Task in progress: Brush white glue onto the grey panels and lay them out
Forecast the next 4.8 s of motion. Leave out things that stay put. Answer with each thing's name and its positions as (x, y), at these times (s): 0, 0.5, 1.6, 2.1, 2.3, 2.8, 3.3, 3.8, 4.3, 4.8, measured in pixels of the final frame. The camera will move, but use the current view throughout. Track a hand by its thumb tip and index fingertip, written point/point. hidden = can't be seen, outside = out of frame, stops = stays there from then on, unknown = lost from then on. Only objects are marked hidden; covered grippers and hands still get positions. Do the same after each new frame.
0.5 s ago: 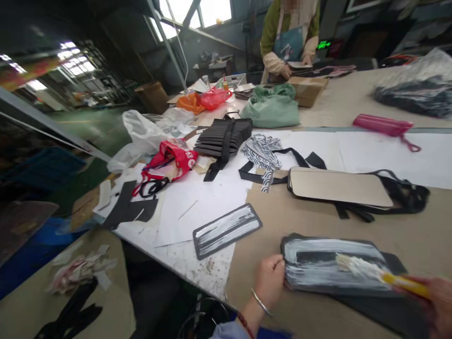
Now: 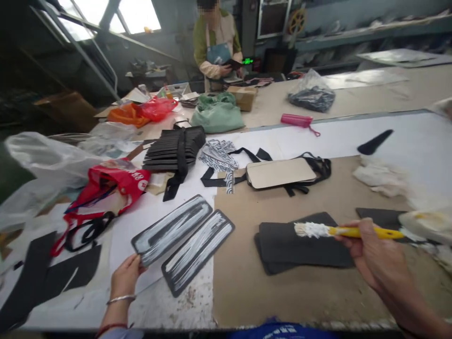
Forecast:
yellow-handled glue brush: (346, 232) (325, 237) outside outside outside (378, 244) (289, 242) (346, 224) (350, 245) (340, 257)
grey rounded panel: (172, 229) (177, 237) stops
right hand: (360, 218)/(348, 227) (334, 229)/(328, 233) outside/(449, 216) outside outside (390, 239)/(383, 240) (292, 237)/(290, 239) (349, 216)/(346, 220) (353, 240)/(346, 243) (343, 252)/(339, 254)

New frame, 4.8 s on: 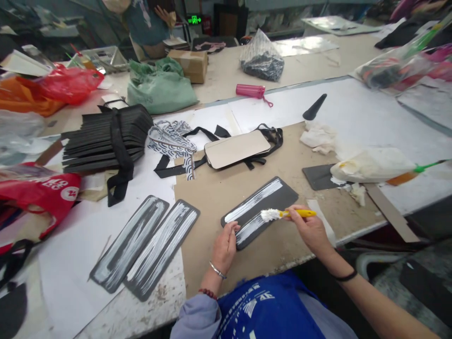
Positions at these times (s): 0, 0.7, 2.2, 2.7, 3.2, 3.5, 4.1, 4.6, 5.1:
yellow-handled glue brush: (287, 214) (270, 247) (285, 210) (246, 226) (257, 226) (268, 210) (278, 207) (279, 206) (296, 202)
left hand: (233, 231)/(238, 224) (233, 237)/(233, 243) (236, 235)/(234, 240) (235, 236)/(233, 242) (235, 236)/(233, 242) (233, 237)/(232, 239) (229, 253)/(228, 235) (235, 245)/(235, 235) (232, 231)/(226, 233)
right hand: (289, 209)/(287, 211) (274, 247)/(265, 245) (287, 214)/(279, 211) (247, 233)/(240, 232) (258, 222)/(255, 226) (271, 202)/(268, 208) (279, 201)/(276, 205) (281, 199)/(277, 205) (300, 191)/(294, 200)

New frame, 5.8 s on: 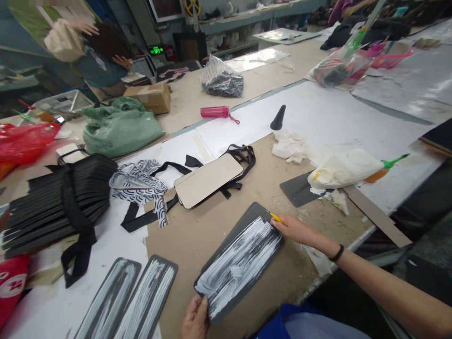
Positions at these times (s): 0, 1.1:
yellow-handled glue brush: (277, 218) (299, 237)
grey rounded panel: (240, 266) (244, 281)
right hand: (272, 221)/(276, 228) (285, 243)/(289, 247)

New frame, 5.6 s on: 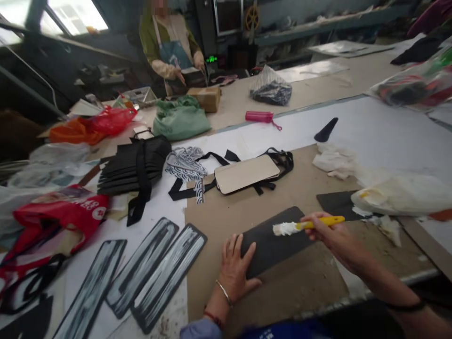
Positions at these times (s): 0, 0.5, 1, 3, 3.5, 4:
yellow-handled glue brush: (308, 225) (256, 238) (308, 219) hidden (256, 243) (313, 216)
left hand: (260, 283)/(255, 247) (258, 273)/(263, 267) (256, 271)/(263, 265) (254, 275)/(264, 267) (255, 277)/(262, 272) (252, 278)/(263, 272)
right hand: (310, 216)/(304, 221) (262, 236)/(264, 238) (311, 220)/(310, 219) unknown

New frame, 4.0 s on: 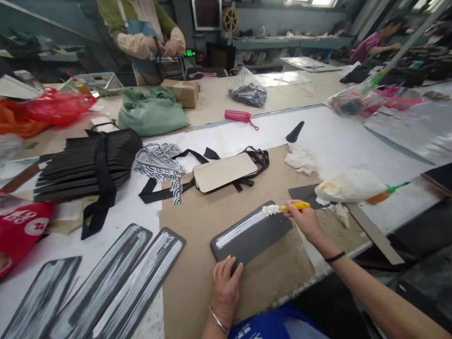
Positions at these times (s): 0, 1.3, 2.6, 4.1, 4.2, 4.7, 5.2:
yellow-handled glue brush: (285, 207) (255, 272) (293, 242) (258, 239) (255, 240) (264, 228) (296, 227)
left hand: (232, 274)/(242, 265) (220, 247)/(225, 242) (227, 251)/(227, 244) (225, 268)/(217, 264) stops
right hand: (285, 203)/(285, 204) (255, 273)/(250, 270) (296, 241)/(290, 236) (256, 240)/(256, 239) (253, 241)/(252, 240) (260, 228)/(261, 227) (293, 228)/(292, 225)

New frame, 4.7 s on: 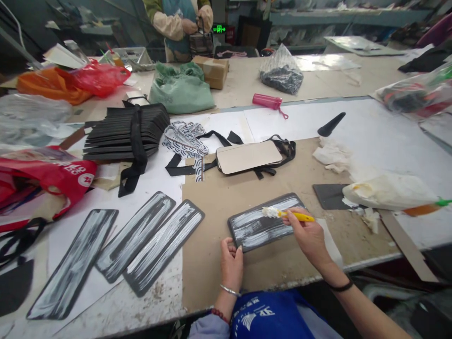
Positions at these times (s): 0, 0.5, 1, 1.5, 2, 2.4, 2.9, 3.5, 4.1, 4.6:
yellow-handled glue brush: (288, 215) (324, 220) (267, 247) (333, 226) (323, 218) (292, 219) (302, 221) (297, 224) stops
grey rounded panel: (269, 222) (272, 222) (273, 221) (273, 223) (272, 223) (269, 223) (280, 215) (279, 218) (276, 222) (277, 222)
left hand: (240, 246)/(233, 241) (241, 245)/(233, 241) (241, 245)/(233, 244) (241, 246)/(233, 243) (241, 247)/(233, 241) (236, 251)/(230, 239) (242, 242)/(237, 233) (239, 237)/(240, 237) (236, 256)/(238, 241) (240, 256)/(241, 243)
right hand: (285, 214)/(284, 213) (320, 220)/(317, 218) (269, 245)/(266, 244) (335, 223)/(332, 223) (320, 223)/(315, 216) (298, 222)/(287, 218) (308, 228)/(294, 221) (303, 232)/(289, 226) stops

